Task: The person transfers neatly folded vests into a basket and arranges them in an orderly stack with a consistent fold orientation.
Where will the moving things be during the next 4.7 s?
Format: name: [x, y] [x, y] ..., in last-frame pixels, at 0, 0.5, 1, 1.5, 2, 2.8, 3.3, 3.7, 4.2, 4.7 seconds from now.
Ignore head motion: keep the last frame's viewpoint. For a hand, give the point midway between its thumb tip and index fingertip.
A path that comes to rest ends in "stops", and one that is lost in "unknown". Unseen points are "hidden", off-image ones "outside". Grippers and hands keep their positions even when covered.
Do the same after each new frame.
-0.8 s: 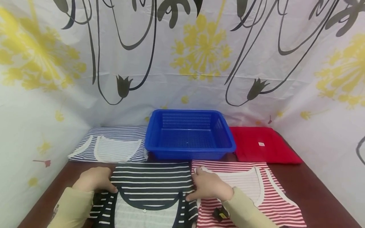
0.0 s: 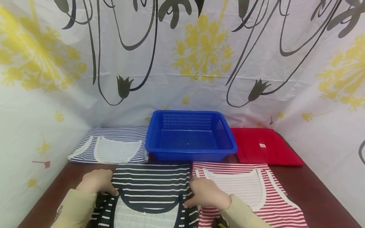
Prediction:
black and white striped vest: [148, 199] [148, 200] [148, 200] [149, 199] [148, 199] [149, 198] [152, 197] [154, 195] [156, 189] [162, 181]
left hand: [117, 190] [118, 191] [119, 190] [119, 189] [117, 186] [116, 183] [118, 183] [117, 182] [118, 177] [124, 171]
right hand: [192, 201] [192, 204] [190, 201] [189, 200] [190, 197] [192, 196] [195, 198] [199, 197] [202, 191] [208, 181]

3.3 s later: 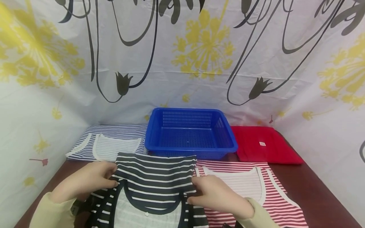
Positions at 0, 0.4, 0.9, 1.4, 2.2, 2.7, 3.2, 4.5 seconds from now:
black and white striped vest: [152, 196] [154, 194] [157, 188] [162, 180] [176, 168] [186, 147] [187, 125] [189, 128]
left hand: [117, 183] [117, 182] [118, 176] [124, 170] [139, 158] [149, 135] [154, 114] [163, 120]
right hand: [196, 197] [200, 197] [203, 191] [209, 181] [225, 167] [229, 146] [229, 119] [224, 121]

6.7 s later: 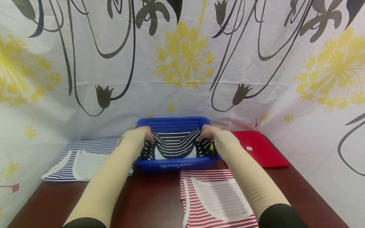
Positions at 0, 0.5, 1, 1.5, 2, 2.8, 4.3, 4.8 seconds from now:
right hand: [205, 139] [205, 139] [205, 139] [204, 141] [205, 142] [206, 142] [213, 135] [226, 151]

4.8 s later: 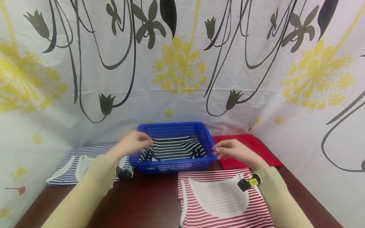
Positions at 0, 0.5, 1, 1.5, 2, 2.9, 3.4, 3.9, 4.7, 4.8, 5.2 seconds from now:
left hand: [156, 144] [174, 182] [183, 188] [183, 193] [185, 195] [187, 190] [188, 188] [187, 183] [192, 194] stops
right hand: [218, 150] [227, 168] [240, 167] [247, 169] [256, 181] [253, 183] [253, 181] stops

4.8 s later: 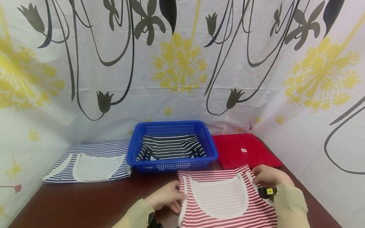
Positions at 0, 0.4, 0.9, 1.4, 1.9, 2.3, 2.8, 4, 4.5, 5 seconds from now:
red and white striped vest: [222, 201] [222, 201] [222, 201] [225, 201] [229, 201] [233, 200] [237, 197] [218, 181] [211, 176] [201, 171]
left hand: [190, 195] [190, 195] [190, 195] [193, 194] [197, 194] [201, 194] [203, 194] [185, 175] [178, 171] [166, 163]
right hand: [253, 180] [253, 180] [253, 180] [255, 178] [260, 175] [267, 172] [274, 170] [258, 154] [252, 151] [244, 147]

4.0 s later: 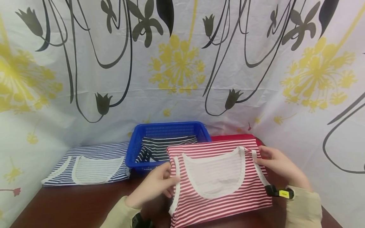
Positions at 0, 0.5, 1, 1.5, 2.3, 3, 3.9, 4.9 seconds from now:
red and white striped vest: [217, 181] [209, 177] [200, 172] [191, 169] [183, 160] [176, 138] [172, 132] [171, 138]
left hand: [183, 176] [176, 172] [165, 164] [154, 160] [146, 152] [138, 129] [140, 122] [142, 131]
right hand: [256, 154] [251, 151] [243, 147] [234, 147] [226, 137] [217, 117] [209, 115] [206, 122]

